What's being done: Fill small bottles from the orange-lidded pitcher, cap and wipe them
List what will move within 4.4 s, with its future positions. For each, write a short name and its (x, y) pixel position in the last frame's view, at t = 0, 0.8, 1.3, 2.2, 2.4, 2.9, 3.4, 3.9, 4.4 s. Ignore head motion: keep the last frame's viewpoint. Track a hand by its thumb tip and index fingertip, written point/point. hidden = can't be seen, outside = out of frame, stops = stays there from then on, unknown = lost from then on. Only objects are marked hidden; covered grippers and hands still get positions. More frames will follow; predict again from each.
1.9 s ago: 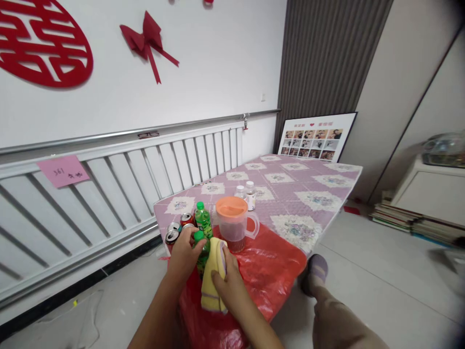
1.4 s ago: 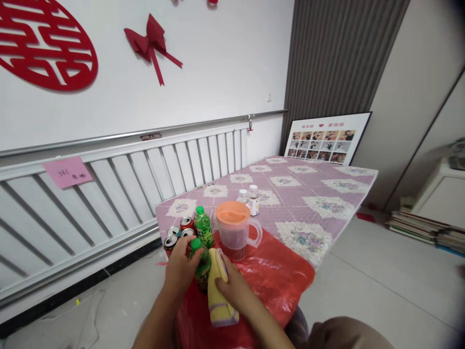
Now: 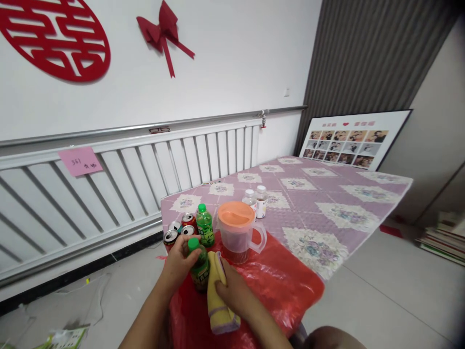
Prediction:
folded yellow cloth: (220, 294) (216, 282) (228, 288) (261, 287) (262, 292) (259, 293) (262, 293) (257, 283) (258, 282)
right hand: (220, 284)/(217, 253) (219, 285)/(218, 251) (236, 292)/(227, 257) (262, 293)/(258, 273) (264, 286)/(260, 267) (263, 296)/(257, 266) (270, 297)/(262, 268) (261, 300)/(247, 268) (261, 297)/(252, 267)

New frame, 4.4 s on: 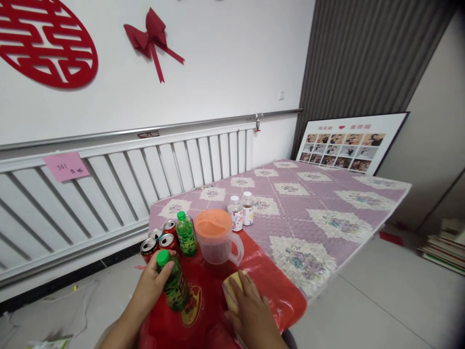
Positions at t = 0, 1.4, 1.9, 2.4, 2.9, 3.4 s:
green plastic tea bottle: (174, 283) (165, 277) (230, 262) (279, 244) (289, 237) (272, 214)
folded yellow cloth: (235, 296) (247, 312) stops
left hand: (173, 259)/(172, 254) (161, 269)/(153, 241) (226, 253)/(218, 222) (284, 234)/(276, 213) (282, 207)/(279, 201) (269, 199)/(270, 195)
right hand: (235, 312)/(230, 278) (250, 274)/(247, 262) (278, 284)/(254, 263) (297, 267)/(281, 257) (308, 257)/(295, 249) (298, 253)/(295, 251)

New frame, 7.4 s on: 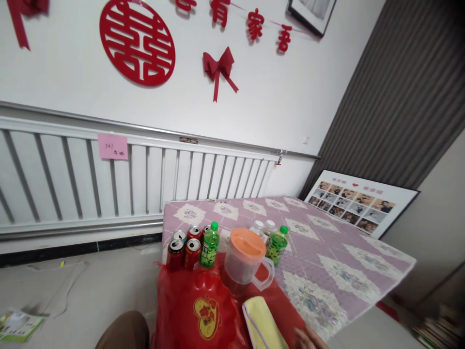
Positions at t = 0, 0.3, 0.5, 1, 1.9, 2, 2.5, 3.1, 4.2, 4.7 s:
green plastic tea bottle: (210, 246) (210, 246) (210, 246) (212, 247) (206, 281) (205, 292) (210, 298) (207, 296) stops
green bottle cap: (214, 226) (214, 226) (214, 226) (215, 226) (210, 250) (213, 259) (219, 275) (215, 277) stops

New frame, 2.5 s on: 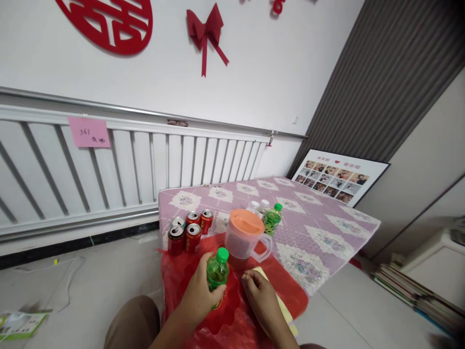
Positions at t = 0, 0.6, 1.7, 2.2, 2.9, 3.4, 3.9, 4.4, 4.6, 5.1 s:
green bottle cap: (222, 254) (220, 257) (218, 257) (218, 257) (218, 256) (219, 256) (219, 257) (218, 256) (218, 256) (236, 255)
right hand: (245, 273)/(243, 276) (216, 261)/(220, 251) (214, 261)/(217, 252) (215, 262)/(217, 252) (215, 263)/(221, 245) (215, 262)/(217, 250) (214, 262)/(216, 252) (213, 264)/(218, 245) (213, 262)/(214, 252) (235, 256)/(234, 249)

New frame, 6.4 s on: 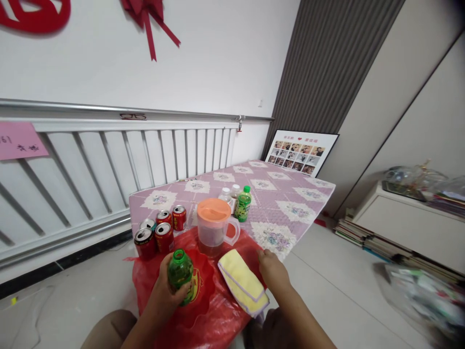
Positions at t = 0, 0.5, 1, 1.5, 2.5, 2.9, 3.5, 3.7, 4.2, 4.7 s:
green plastic tea bottle: (181, 275) (180, 275) (181, 275) (181, 275) (184, 258) (188, 259) stops
green bottle cap: (246, 262) (255, 263) stops
orange-lidded clear pitcher: (214, 225) (214, 225) (214, 225) (214, 225) (214, 225) (214, 225) (214, 225) (214, 225) (207, 219) (206, 211)
left hand: (186, 278)/(175, 254) (186, 276)/(174, 254) (186, 278)/(175, 254) (186, 279)/(175, 253) (186, 269)/(182, 240) (188, 278)/(185, 239) (182, 278)/(183, 243) (181, 278)/(183, 245) stops
right hand: (263, 260)/(256, 259) (259, 264)/(249, 254) (259, 273)/(254, 263) (229, 285)/(227, 261) (230, 280)/(230, 263) (231, 281)/(232, 265) (243, 259)/(247, 246) (240, 228)/(241, 227) (223, 213)/(229, 230) (224, 196)/(231, 213)

